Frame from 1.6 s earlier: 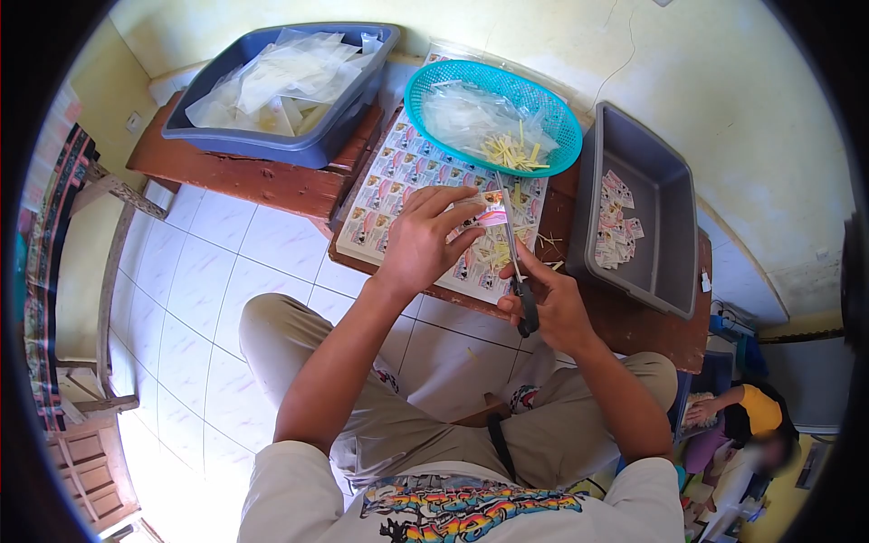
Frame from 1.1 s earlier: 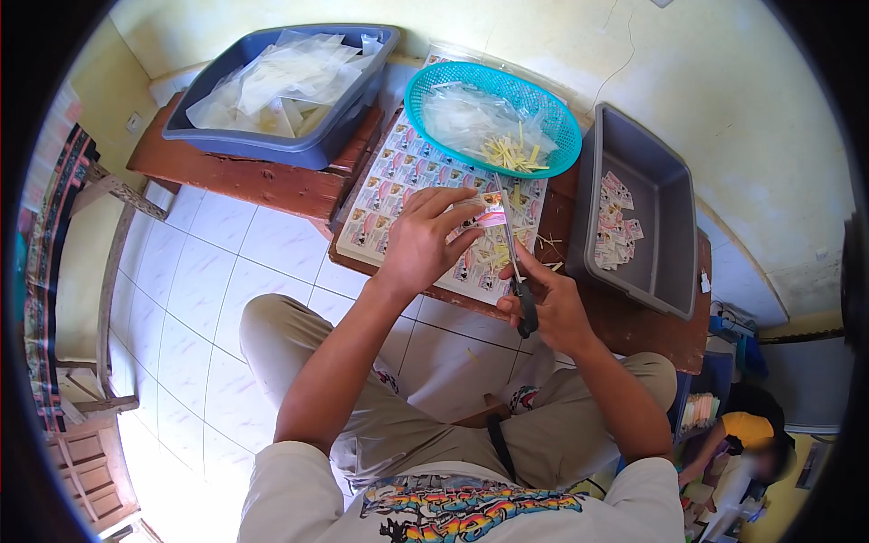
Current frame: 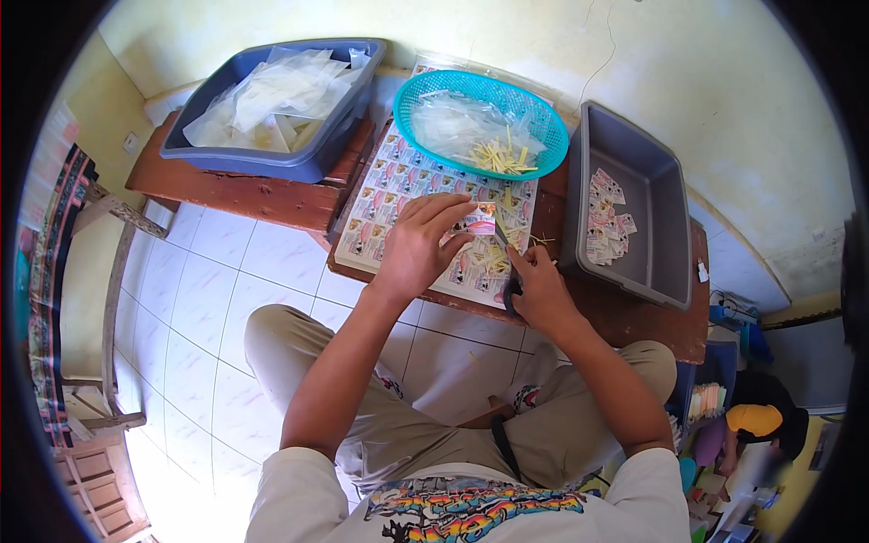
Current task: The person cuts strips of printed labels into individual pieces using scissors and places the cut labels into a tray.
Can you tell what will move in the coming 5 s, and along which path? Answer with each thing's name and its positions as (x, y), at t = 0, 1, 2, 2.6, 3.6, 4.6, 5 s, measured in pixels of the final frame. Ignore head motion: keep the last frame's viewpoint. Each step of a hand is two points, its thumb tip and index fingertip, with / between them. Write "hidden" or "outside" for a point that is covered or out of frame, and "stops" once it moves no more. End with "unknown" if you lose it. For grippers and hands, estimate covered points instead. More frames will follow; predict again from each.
small stack of printed labels: (479, 219) (504, 230) (508, 202) (490, 207) (490, 207) (486, 187) (488, 186)
left hand: (469, 238)/(472, 204) (485, 242)/(502, 205) (491, 214)/(494, 187) (485, 226)/(485, 209) (488, 222)/(484, 208) (489, 205)/(482, 192) (492, 206)/(483, 191)
right hand: (510, 298)/(510, 249) (528, 243)/(528, 219) (517, 219)/(517, 211) (510, 226)/(507, 213) (516, 290)/(513, 248) (506, 308)/(522, 235) (502, 304)/(516, 233)

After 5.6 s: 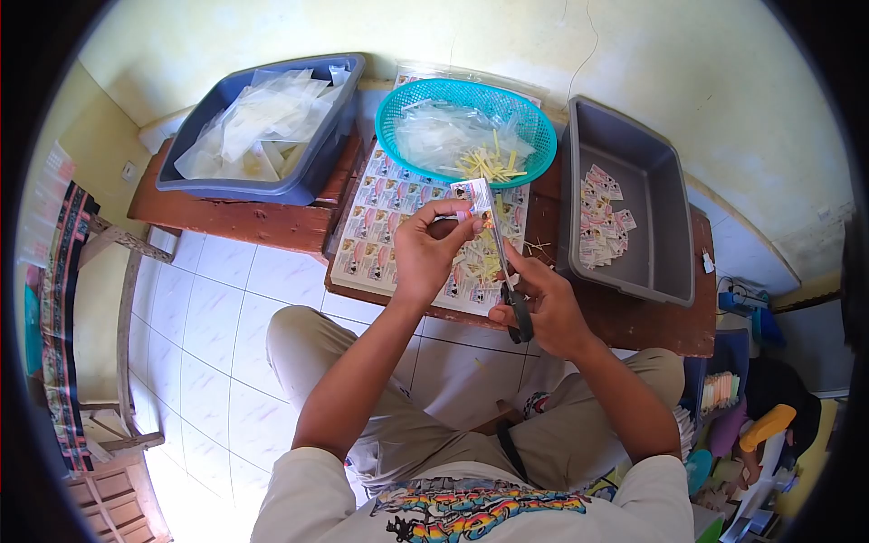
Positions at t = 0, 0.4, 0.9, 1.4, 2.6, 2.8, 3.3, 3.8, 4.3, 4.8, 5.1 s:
right hand: (489, 317)/(502, 242) (489, 316)/(502, 243) (489, 318)/(502, 241) (489, 317)/(502, 241) (488, 314)/(504, 239) (487, 314)/(504, 238) (487, 314)/(503, 240) (485, 314)/(504, 239) (489, 308)/(508, 236) (505, 311)/(507, 257) (514, 305)/(503, 257)

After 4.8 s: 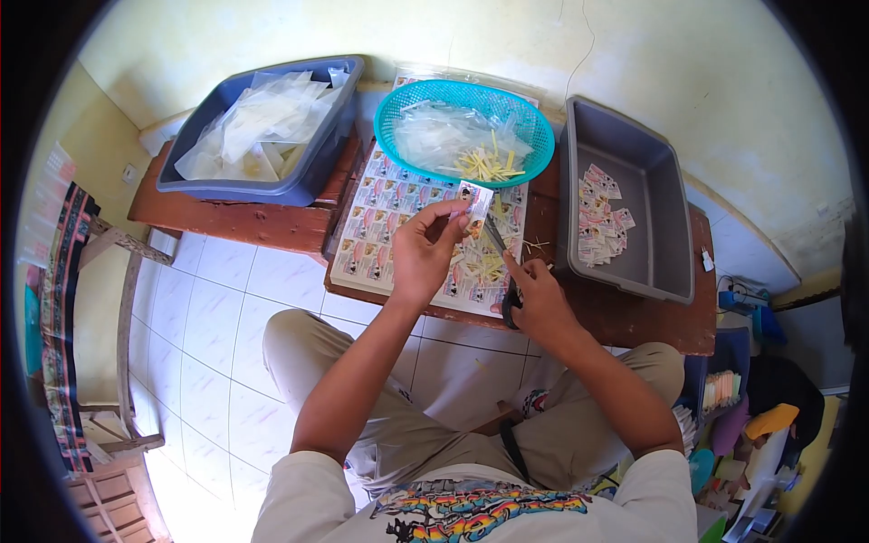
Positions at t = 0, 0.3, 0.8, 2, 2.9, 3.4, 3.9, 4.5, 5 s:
black-handled scissors: (508, 265) (504, 268) (505, 273) (511, 285) stops
small stack of printed labels: (472, 209) (474, 211) (478, 214) (501, 242) (494, 227) (500, 226) (485, 229) (492, 226) (488, 217)
left hand: (465, 220)/(465, 206) (464, 221)/(466, 208) (473, 231)/(468, 213) (481, 245)/(486, 229) (488, 229)/(476, 201) (491, 236)/(488, 227) (482, 241)/(478, 228) (491, 239)/(485, 226) (488, 230)/(481, 217)
right hand: (505, 310)/(506, 256) (514, 304)/(502, 256) (513, 307)/(505, 265) (511, 240)/(507, 222) (508, 235)/(507, 228) (513, 235)/(512, 227) (509, 290)/(518, 260) (511, 310)/(514, 267) (518, 314)/(515, 261)

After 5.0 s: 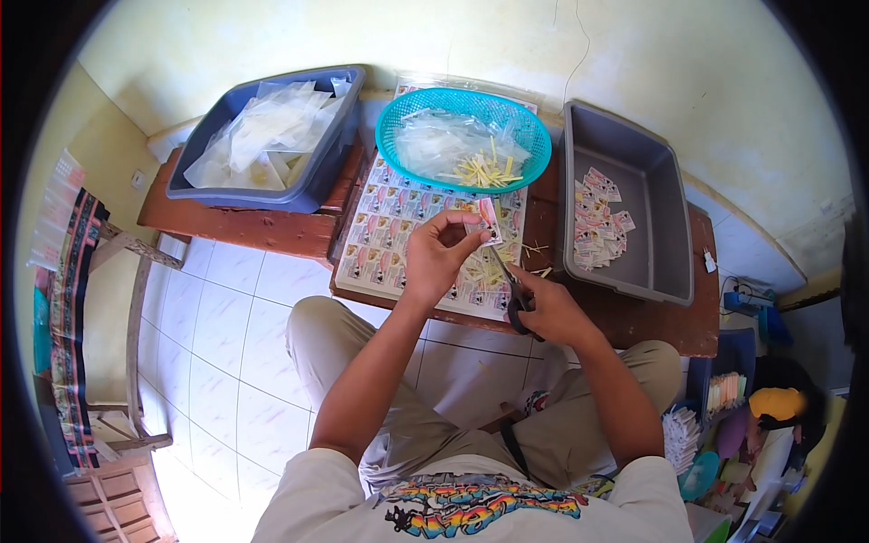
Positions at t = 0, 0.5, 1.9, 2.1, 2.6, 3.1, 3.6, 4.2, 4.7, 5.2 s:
small stack of printed labels: (485, 223) (469, 212) (477, 215) (478, 215) (479, 216) (479, 215) (479, 215) (485, 223) stops
left hand: (484, 236)/(478, 222) (470, 230)/(462, 212) (480, 235)/(472, 216) (479, 235)/(471, 217) (480, 236)/(472, 215) (480, 236)/(471, 215) (482, 234)/(473, 214) (486, 239)/(478, 219) stops
right hand: (516, 317)/(513, 265) (504, 317)/(513, 250) (496, 324)/(505, 251) (496, 322)/(506, 250) (496, 321)/(505, 253) (496, 320)/(505, 254) (495, 323)/(506, 253) (499, 315)/(508, 250) stops

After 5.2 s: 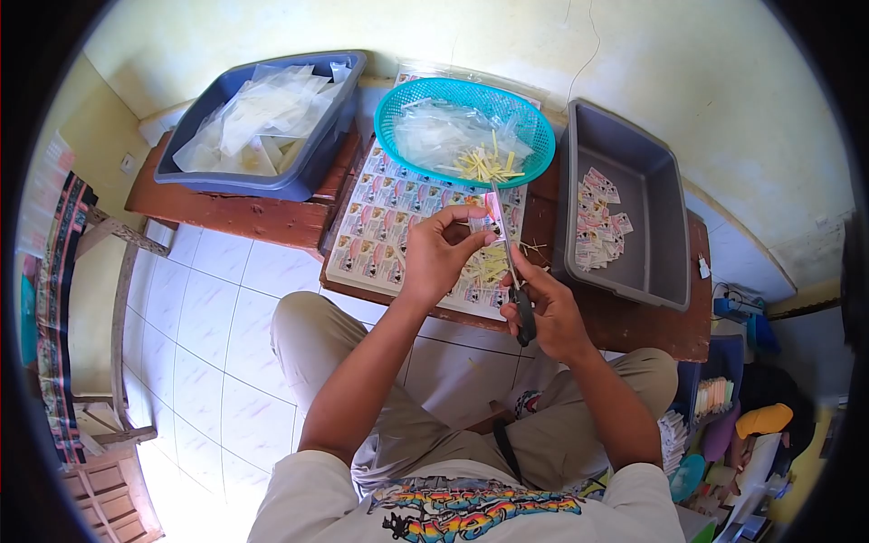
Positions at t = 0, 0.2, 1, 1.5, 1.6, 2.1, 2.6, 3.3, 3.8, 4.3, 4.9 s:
black-handled scissors: (515, 277) (514, 276) (514, 275) (501, 281) (498, 281) (497, 279) (502, 278) (505, 280) (505, 280) (505, 280) (500, 274)
small stack of printed labels: (489, 217) (488, 217) (487, 219) (480, 216) (479, 217) (494, 222) (523, 231) (497, 225) (493, 218) (493, 217) (485, 208)
left hand: (490, 235)/(482, 214) (490, 236)/(482, 215) (488, 236)/(481, 217) (479, 233)/(474, 213) (477, 231)/(472, 212) (485, 241)/(487, 216) (515, 248)/(517, 222) (494, 248)/(495, 222) (486, 240)/(487, 219) (489, 233)/(491, 216) (487, 227)/(484, 207)
right hand: (500, 313)/(509, 248) (498, 312)/(509, 246) (497, 311)/(508, 245) (486, 308)/(494, 248) (486, 309)/(490, 254) (501, 304)/(491, 261) (509, 301)/(496, 264) (514, 256)/(506, 236) (520, 225)/(516, 207) (518, 224)/(514, 203) (500, 296)/(508, 255)

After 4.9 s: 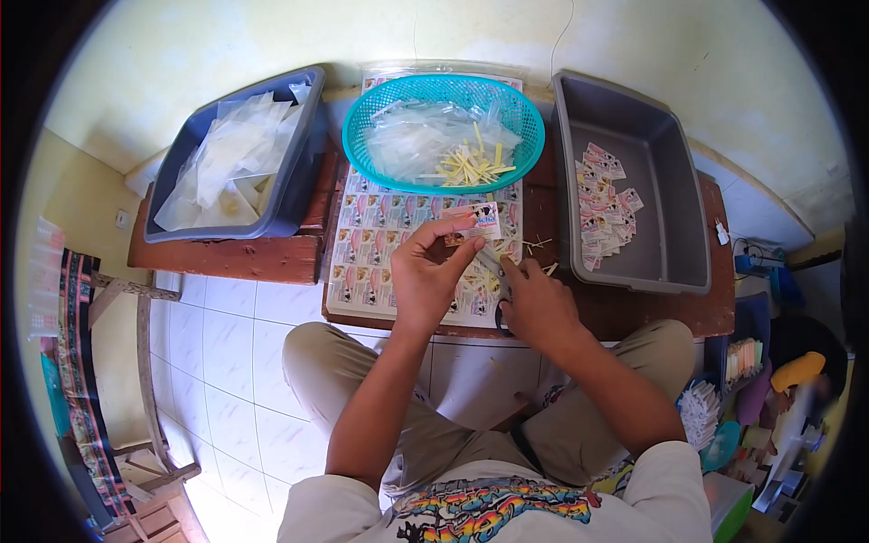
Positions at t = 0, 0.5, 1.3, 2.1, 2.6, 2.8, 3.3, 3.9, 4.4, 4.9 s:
small stack of printed labels: (472, 223) (470, 220) (445, 213) stops
left hand: (478, 244)/(471, 222) (475, 242)/(468, 219) (456, 230)/(445, 210) stops
right hand: (506, 306)/(510, 260) (516, 313)/(509, 268) (481, 326)/(493, 251) (482, 337)/(490, 246) (482, 331)/(490, 245) (482, 329)/(491, 244) (482, 326)/(492, 242) (483, 325)/(492, 241) (482, 322)/(491, 242) (485, 316)/(495, 238)

